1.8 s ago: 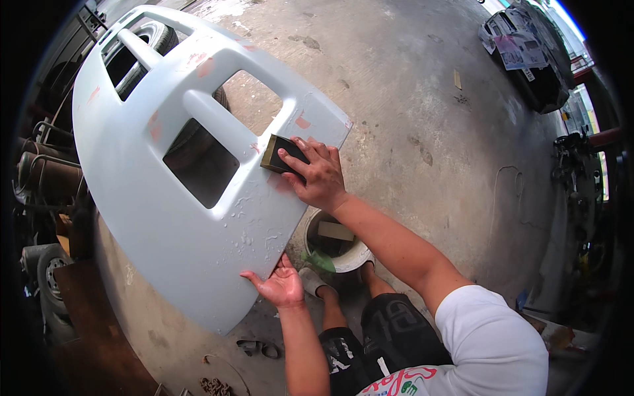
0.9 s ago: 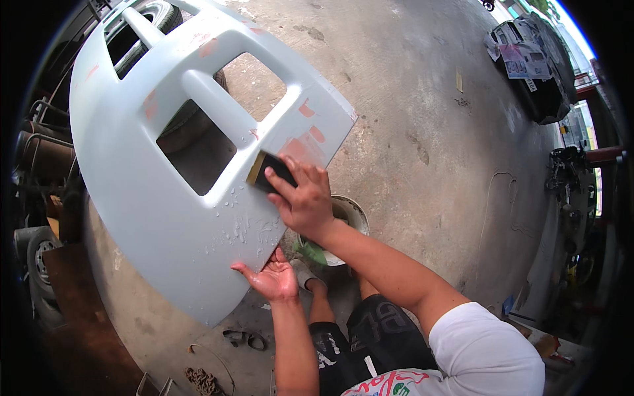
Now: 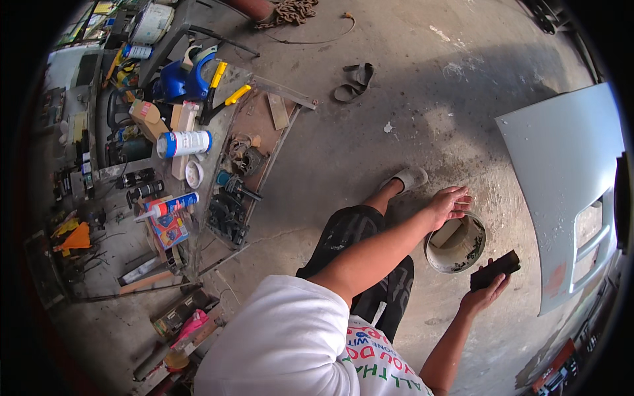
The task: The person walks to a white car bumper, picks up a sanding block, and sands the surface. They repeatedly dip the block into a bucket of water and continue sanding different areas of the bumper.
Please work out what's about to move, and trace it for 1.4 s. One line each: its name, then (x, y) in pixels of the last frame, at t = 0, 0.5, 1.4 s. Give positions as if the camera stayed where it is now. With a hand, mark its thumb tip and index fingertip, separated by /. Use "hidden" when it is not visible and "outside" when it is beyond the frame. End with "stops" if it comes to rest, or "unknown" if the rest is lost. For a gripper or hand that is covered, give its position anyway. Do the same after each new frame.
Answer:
black sanding block: (494, 271) (458, 315) (399, 272)
olive-backed black sandpaper sheet: (498, 269) (457, 316) (399, 270)
left hand: (466, 187)/(469, 192) (279, 220)/(281, 220) (213, 186)/(209, 184)
right hand: (505, 276)/(509, 267) (462, 300)/(462, 303) (395, 273)/(401, 271)

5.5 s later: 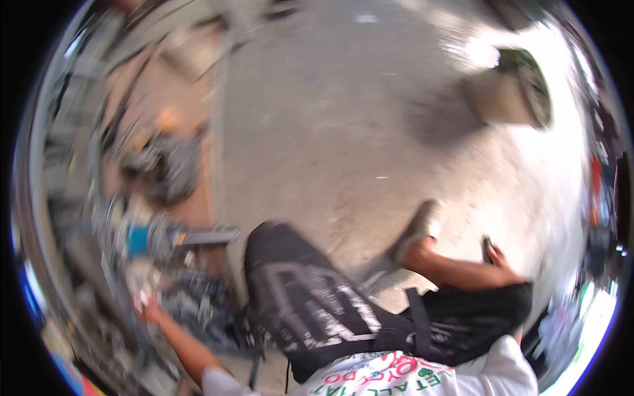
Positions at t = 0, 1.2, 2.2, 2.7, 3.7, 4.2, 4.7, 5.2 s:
left hand: (139, 288)/(134, 287) (530, 72)/(530, 76) unknown

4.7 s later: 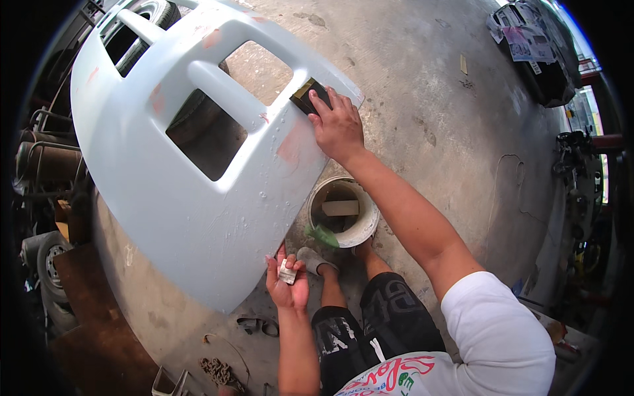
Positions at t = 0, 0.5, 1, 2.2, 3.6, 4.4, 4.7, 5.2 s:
black sanding block: (316, 99) (280, 187) (299, 115) (293, 154) (317, 103) (288, 123) (286, 128) (333, 76)
olive-backed black sandpaper sheet: (303, 93) (262, 185) (288, 107) (274, 154) (300, 99) (271, 119) (267, 125) (327, 67)
left hand: (260, 259)/(272, 242) (258, 260)/(268, 243) (259, 258)/(272, 243) (260, 261)/(270, 245) (259, 260)/(269, 245) (256, 260)/(264, 248) (257, 256)/(263, 248) (260, 245)/(270, 241)
right hand: (304, 131)/(303, 107) (287, 189)/(278, 167) (292, 141)/(291, 117) (306, 166)/(296, 145) (318, 128)/(310, 106) (297, 125)/(294, 104) (297, 128)/(291, 107) (317, 100)/(318, 81)

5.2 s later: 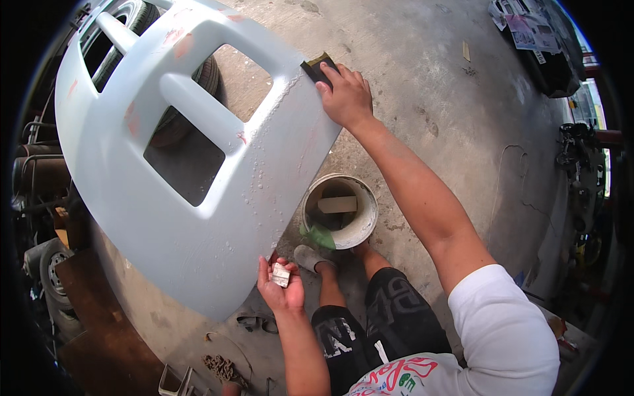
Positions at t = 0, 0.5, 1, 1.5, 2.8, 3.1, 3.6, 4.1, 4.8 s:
black sanding block: (323, 73) (242, 189) (253, 239) (351, 96) (346, 102) (346, 106) (370, 93) (321, 91) (363, 106)
olive-backed black sandpaper sheet: (316, 63) (223, 185) (232, 239) (344, 81) (325, 94) (326, 102) (347, 88) (300, 89) (343, 98)
small white soap bar: (280, 275) (275, 280) (275, 284) (305, 237) (318, 202) (315, 202) (312, 204) (314, 203) (317, 206)
left hand: (253, 259)/(263, 255) (237, 268)/(266, 253) (236, 268)/(265, 251) (268, 219)/(286, 207) (287, 179)/(303, 178) (285, 182)/(297, 179) (282, 188)/(292, 182) (282, 186)/(294, 181) (283, 192)/(295, 187)
right hand: (306, 102)/(307, 80) (254, 202)/(246, 181) (261, 236)/(246, 222) (324, 129)/(327, 107) (343, 115)/(335, 94) (345, 118)/(335, 97) (372, 115)/(360, 91) (335, 117)/(322, 100) (371, 119)/(355, 102)

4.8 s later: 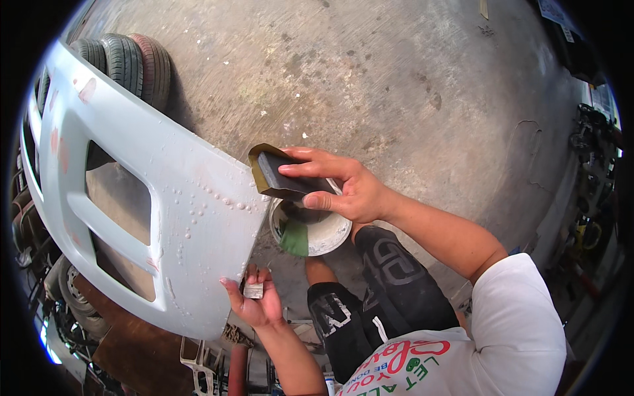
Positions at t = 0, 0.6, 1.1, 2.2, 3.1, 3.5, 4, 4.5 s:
black sanding block: (295, 178) (328, 181) (351, 216) (175, 243) (176, 247) (191, 268) (184, 279) (178, 272)
olive-backed black sandpaper sheet: (262, 170) (291, 186) (335, 204) (158, 214) (167, 234) (178, 243) (170, 255) (163, 248)
small white soap bar: (254, 290) (254, 293) (276, 296) (240, 321) (255, 320) stops
left hand: (218, 281)/(230, 269) (220, 284)/(230, 269) (251, 278)/(267, 254) (223, 308)/(235, 305) (246, 303)/(259, 310) (244, 300)/(257, 307) (242, 299)/(254, 303) (240, 300)/(253, 302)
right hand: (304, 207)/(283, 172) (334, 210)/(306, 193) (358, 247)/(341, 219) (165, 243)/(158, 211) (175, 242)/(174, 222) (181, 253)/(177, 233) (183, 272)/(170, 253) (182, 271)/(167, 251)

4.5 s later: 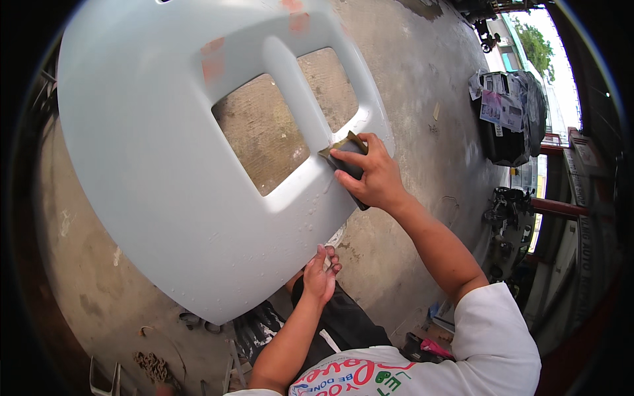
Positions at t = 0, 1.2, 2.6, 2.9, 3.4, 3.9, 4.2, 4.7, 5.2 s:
black sanding block: (351, 166) (339, 182) (354, 196) (327, 210) (339, 208) (352, 206) stops
olive-backed black sandpaper sheet: (341, 147) (316, 182) (304, 198) (264, 212) (331, 213) (321, 203) (302, 147) (301, 155) (294, 150)
small white soap bar: (327, 262) (333, 262) hidden hidden hidden (350, 206) stops
left hand: (317, 246)/(326, 251) (325, 245)/(337, 245) (308, 214)/(300, 205) (262, 232)/(235, 205) (314, 219)/(306, 192) (310, 192)/(304, 181) (316, 136)/(295, 129) (314, 134)/(291, 137) (307, 128)/(287, 137)
right hand: (339, 173)/(336, 152) (343, 198)/(330, 177) (326, 228)/(353, 179) (318, 213)/(337, 176) (362, 209)/(346, 197) (351, 223)/(350, 210) (355, 196)/(350, 188) (338, 195)/(325, 183) (343, 197)/(330, 185)

